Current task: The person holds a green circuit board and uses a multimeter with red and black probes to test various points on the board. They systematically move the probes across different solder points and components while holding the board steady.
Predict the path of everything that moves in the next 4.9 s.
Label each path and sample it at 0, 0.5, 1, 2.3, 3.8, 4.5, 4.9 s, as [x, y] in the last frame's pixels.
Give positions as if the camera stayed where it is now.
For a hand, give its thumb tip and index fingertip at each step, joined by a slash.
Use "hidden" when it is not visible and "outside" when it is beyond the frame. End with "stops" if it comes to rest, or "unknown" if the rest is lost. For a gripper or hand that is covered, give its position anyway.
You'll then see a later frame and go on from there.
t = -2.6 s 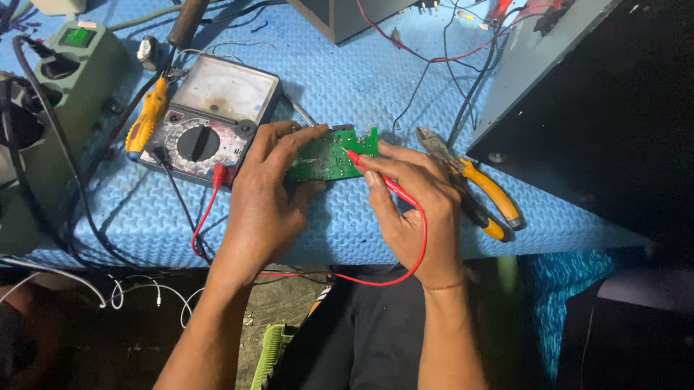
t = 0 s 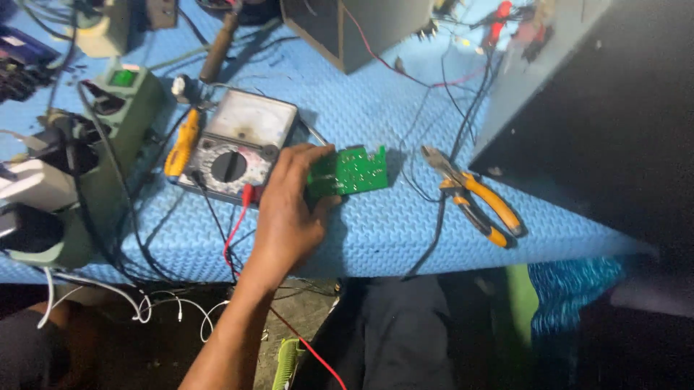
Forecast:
red multimeter probe: hidden [430, 189] [408, 198] [403, 194] [419, 190] stops

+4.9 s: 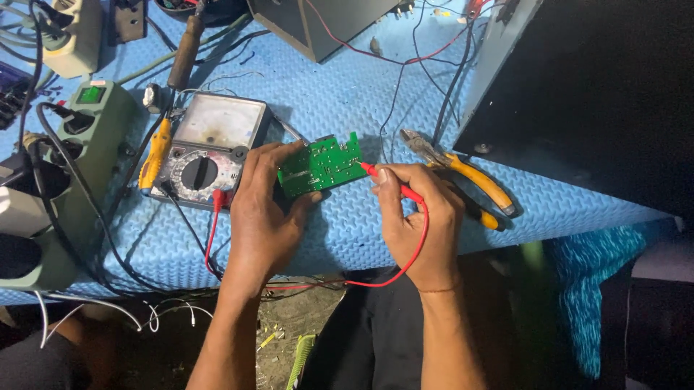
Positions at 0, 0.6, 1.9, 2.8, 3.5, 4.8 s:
red multimeter probe: [391, 183] [392, 182] hidden [370, 191] [363, 198] [368, 198]
right hand: [384, 170]/[375, 171] [383, 170]/[374, 172] [360, 372]/outside [366, 189]/[355, 180] [360, 191]/[348, 184] [360, 191]/[351, 187]

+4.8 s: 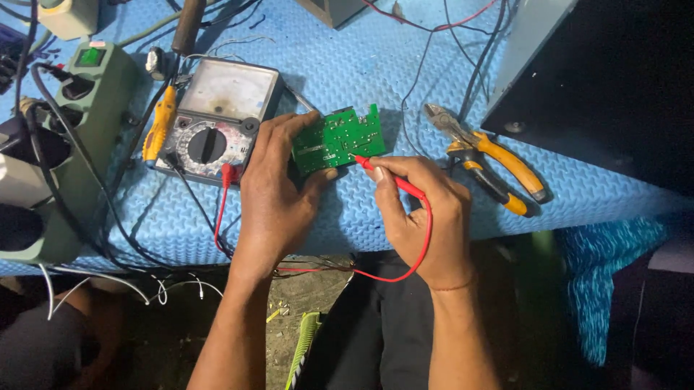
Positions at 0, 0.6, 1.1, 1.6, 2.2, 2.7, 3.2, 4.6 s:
green circuit board: [338, 140] [340, 140] [340, 138] [339, 140] [335, 142] [336, 142] [336, 143] [329, 151]
red multimeter probe: [390, 178] [392, 178] [428, 148] [419, 153] [418, 156] [416, 154] [415, 155] [392, 183]
left hand: [332, 173]/[315, 117] [332, 174]/[316, 116] [332, 172]/[308, 115] [331, 174]/[299, 110] [328, 174]/[290, 107] [332, 176]/[281, 103] [332, 177]/[282, 104] [335, 175]/[308, 120]
right hand: [383, 170]/[373, 166] [385, 170]/[374, 164] [398, 159]/[405, 133] [383, 163]/[397, 141] [381, 165]/[397, 145] [381, 166]/[396, 145] [381, 165]/[395, 146] [380, 177]/[374, 171]

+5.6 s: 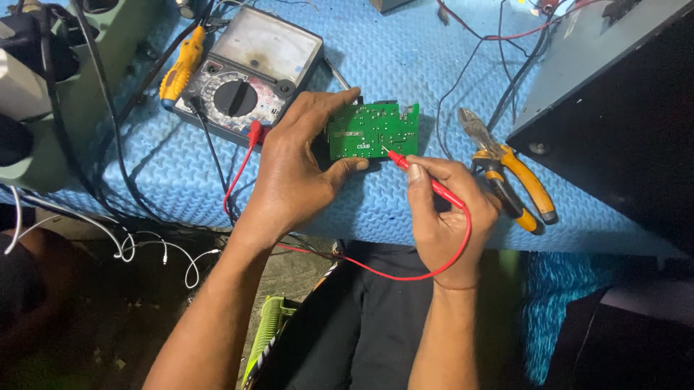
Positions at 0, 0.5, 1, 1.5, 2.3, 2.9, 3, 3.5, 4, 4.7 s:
right hand: [419, 169]/[412, 162] [418, 166]/[410, 159] [416, 163]/[410, 154] [418, 165]/[414, 149] [411, 163]/[403, 155] [408, 164]/[401, 155] [408, 164]/[402, 153] stops

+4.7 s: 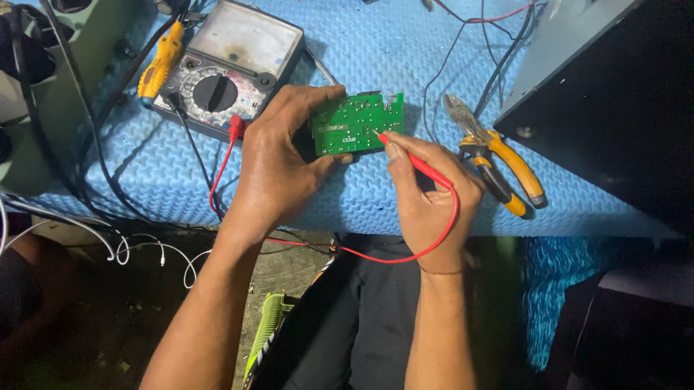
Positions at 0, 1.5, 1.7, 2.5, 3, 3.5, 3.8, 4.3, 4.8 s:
red multimeter probe: [414, 159] [413, 161] [411, 163] [403, 166] [400, 168] stops
right hand: [395, 148]/[388, 138] [395, 148]/[388, 142] [391, 149]/[382, 144] [380, 153]/[376, 144] [375, 153]/[370, 147] stops

